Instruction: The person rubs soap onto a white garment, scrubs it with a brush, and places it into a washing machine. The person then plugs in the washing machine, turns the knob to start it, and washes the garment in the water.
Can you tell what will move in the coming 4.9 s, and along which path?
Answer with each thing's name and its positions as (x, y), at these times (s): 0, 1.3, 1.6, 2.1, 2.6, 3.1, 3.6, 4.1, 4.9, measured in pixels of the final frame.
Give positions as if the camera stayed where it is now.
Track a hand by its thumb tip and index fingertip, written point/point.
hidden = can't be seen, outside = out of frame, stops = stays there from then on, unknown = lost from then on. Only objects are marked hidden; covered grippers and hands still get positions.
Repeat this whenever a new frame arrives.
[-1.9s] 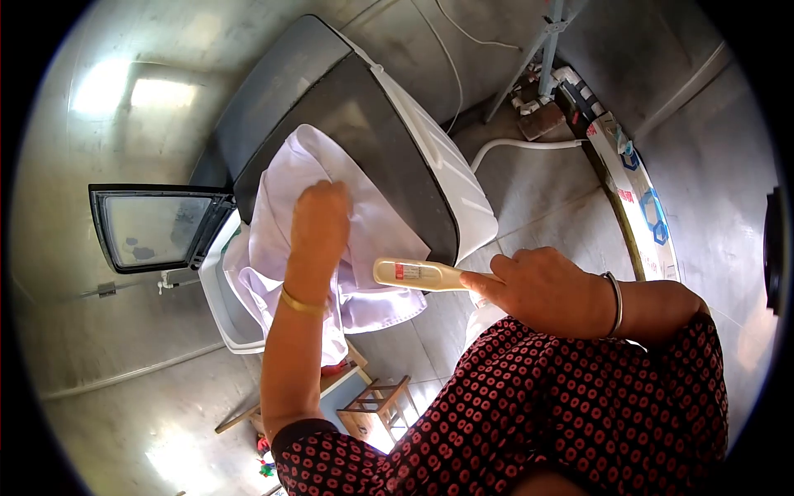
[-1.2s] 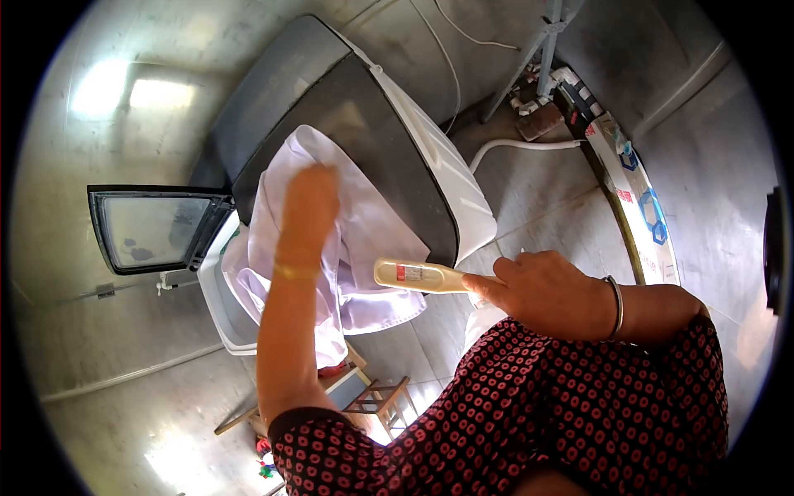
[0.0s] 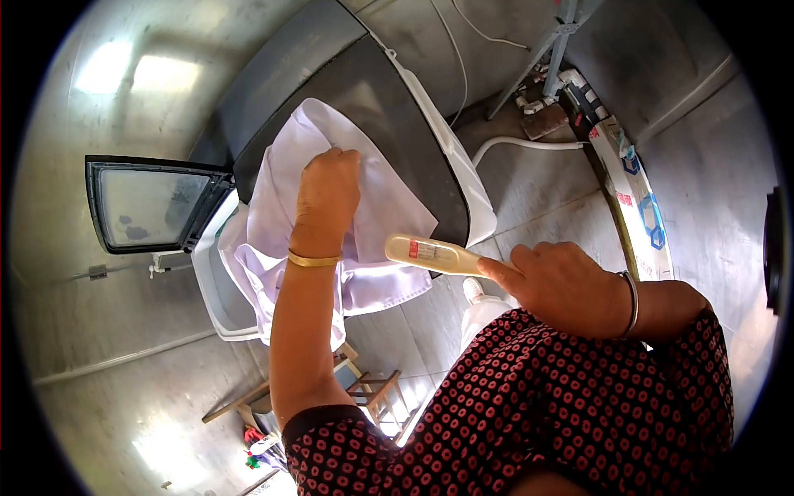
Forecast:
white garment with red logo: (314, 223) (314, 223) (314, 223) (314, 223) (314, 223) (314, 223) (314, 223) (315, 226) (318, 206)
cream long-handled scrub brush: (466, 262) (491, 239) (488, 236) (478, 251) (479, 254) (479, 255) (484, 255) (482, 234) (342, 138)
left hand: (353, 173)/(354, 170) (383, 263)/(387, 262) (377, 248)/(382, 247) (368, 215)/(368, 217) (347, 178)/(351, 175) (342, 154)/(344, 154) (379, 176)/(371, 169) (324, 176)/(313, 177) (212, 120)/(207, 124)
right hand: (520, 285)/(488, 258) (550, 268)/(519, 237) (547, 267)/(516, 236) (535, 276)/(504, 248) (535, 281)/(504, 251) (534, 284)/(506, 254) (543, 283)/(510, 253) (541, 260)/(508, 233) (377, 149)/(345, 133)

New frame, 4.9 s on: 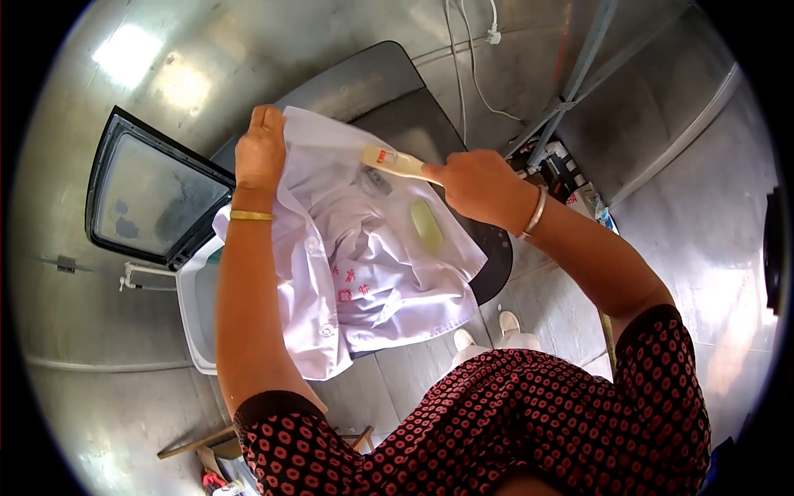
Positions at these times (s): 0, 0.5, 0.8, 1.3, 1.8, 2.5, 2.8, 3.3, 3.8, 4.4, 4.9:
white garment with red logo: (341, 242) (360, 239) (342, 244) stops
cream long-handled scrub brush: (422, 170) (422, 182) (399, 152) (454, 123) (494, 149) (468, 154) (536, 242) (449, 296) (411, 348) (387, 371) (407, 334)
pale green soap bar: (427, 226) (427, 226) (427, 226) (427, 226) (427, 226) (427, 226) (427, 226) (427, 226) (422, 225) (422, 221) (466, 240)
left hand: (279, 120)/(272, 122) (305, 105)/(305, 98) (367, 295)/(367, 278) (383, 352)/(379, 343) (422, 355)/(421, 351) (427, 364)/(428, 355) unknown
right hand: (451, 185)/(426, 165) (452, 198)/(438, 186) (424, 164)/(412, 159) (494, 134)/(460, 125) (530, 159)/(500, 146) (511, 162)/(478, 153) (575, 258)/(547, 242) (495, 324)/(461, 297) (433, 249)/(430, 245) (423, 231)/(423, 230) (460, 249)/(453, 250)

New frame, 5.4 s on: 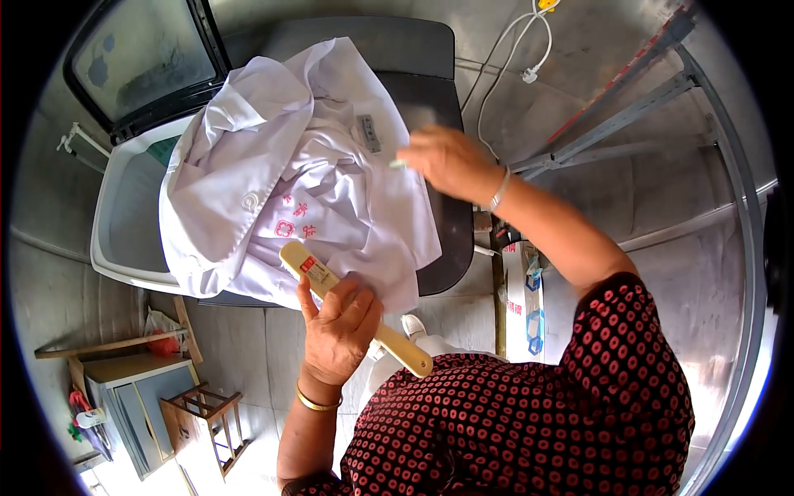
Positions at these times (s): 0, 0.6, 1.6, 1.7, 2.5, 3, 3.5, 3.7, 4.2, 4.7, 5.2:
white garment with red logo: (298, 180) (297, 180) (294, 198) (294, 199) (298, 202) (303, 202) stops
cream long-handled scrub brush: (351, 306) (353, 312) (426, 245) (427, 248) (428, 261) (436, 268) (437, 269) (436, 269) (437, 269) (437, 270) (430, 271)
pale green soap bar: (402, 162) (394, 133) hidden hidden hidden hidden hidden hidden hidden hidden hidden
left hand: (369, 314)/(374, 306) (368, 309)/(379, 286) (440, 242)/(438, 240) (443, 245)/(440, 244) (449, 256)/(443, 254) (455, 264)/(448, 262) (453, 268)/(444, 256) (455, 268)/(448, 264) (456, 267)/(449, 261) (455, 267)/(446, 260) (450, 273)/(440, 257)
right hand: (413, 158)/(411, 158) (409, 131)/(404, 131) (426, 157)/(433, 155) (420, 133)/(428, 132) (418, 146)/(422, 142) (409, 102)/(412, 102) (397, 92)/(401, 93) (406, 115)/(410, 116) (404, 103)/(406, 104) (376, 78)/(376, 80) (404, 128)/(407, 131)

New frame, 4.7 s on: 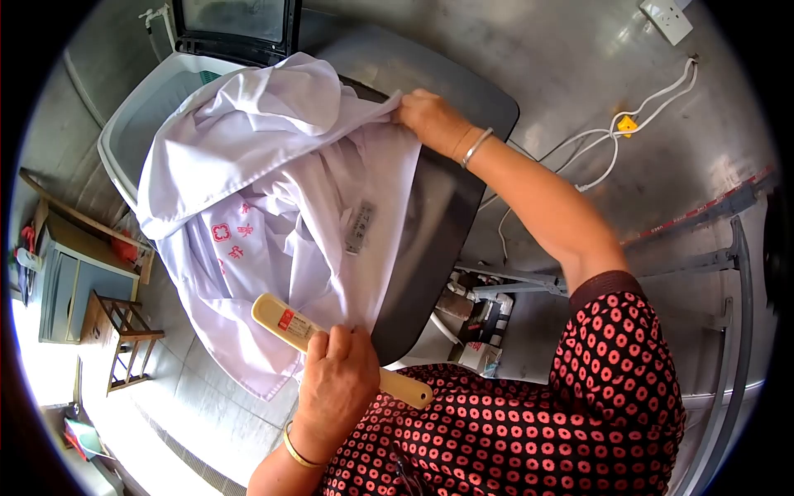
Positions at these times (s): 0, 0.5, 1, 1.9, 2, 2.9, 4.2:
right hand: (405, 123)/(403, 124) (395, 188)/(396, 193) (399, 192)/(396, 196) (390, 265)/(394, 267) (390, 263)/(394, 265) (389, 292)/(397, 292) (381, 289)/(386, 290)

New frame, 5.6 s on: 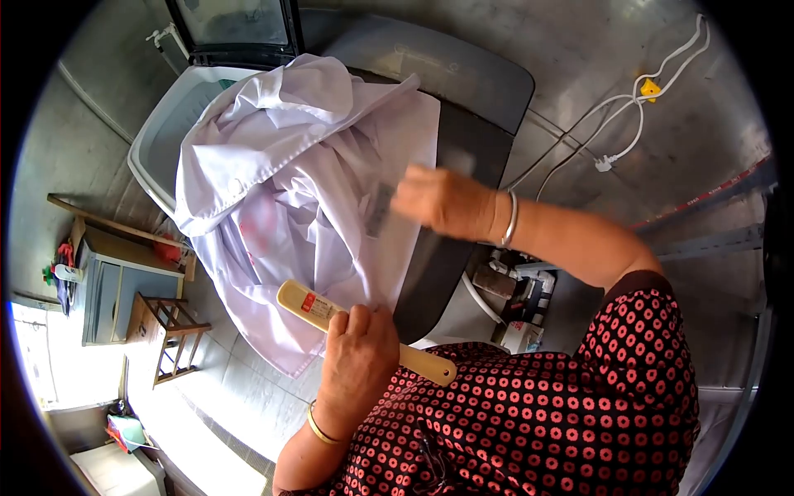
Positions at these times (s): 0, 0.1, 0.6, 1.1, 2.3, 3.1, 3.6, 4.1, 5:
white garment with red logo: (303, 201) (302, 200) (294, 182) (285, 181) (171, 105) (143, 62) (238, 98) (344, 152) (344, 152)
cream long-handled scrub brush: (365, 332) (363, 333) (316, 352) (210, 242) hidden hidden hidden hidden (195, 217)
pale green soap bar: hidden hidden hidden (351, 158) (291, 133) outside (449, 138) (555, 284) (268, 177)
left hand: (382, 339)/(380, 326) (380, 340)/(379, 327) (312, 319)/(312, 304) (234, 250)/(241, 249) unknown
right hand: (420, 190)/(420, 194) (414, 184)/(414, 188) (426, 106)/(423, 108) (362, 161)/(361, 152) (290, 141)/(286, 132) outside unknown

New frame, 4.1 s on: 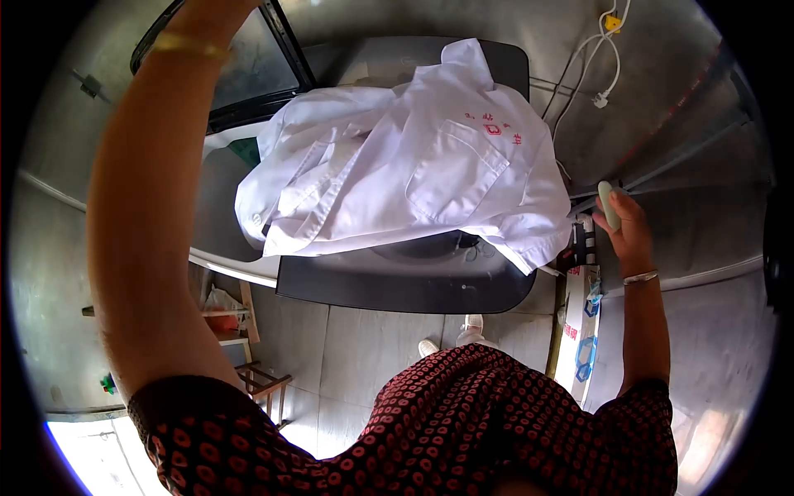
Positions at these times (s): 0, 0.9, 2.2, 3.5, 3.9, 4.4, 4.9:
white garment with red logo: (409, 167) (409, 167) (410, 167) (389, 183) (379, 187) (310, 222) (259, 242)
cream long-handled scrub brush: hidden (300, 258) (270, 236) (284, 307) (273, 319) (196, 283) (157, 231)
pale green soap bar: (609, 206) (373, 195) (439, 234) (471, 154) (442, 145) (272, 194) (238, 167)
left hand: outside (299, 246)/(295, 233) (286, 238)/(276, 212) (287, 300)/(291, 281) (275, 300)/(274, 286) (201, 263)/(206, 265) (168, 213)/(178, 213)
right hand: (614, 188)/(602, 184) (398, 194)/(380, 188) (441, 247)/(440, 235) (468, 161)/(465, 149) (438, 152)/(436, 141) (269, 204)/(272, 198) (234, 166)/(235, 176)

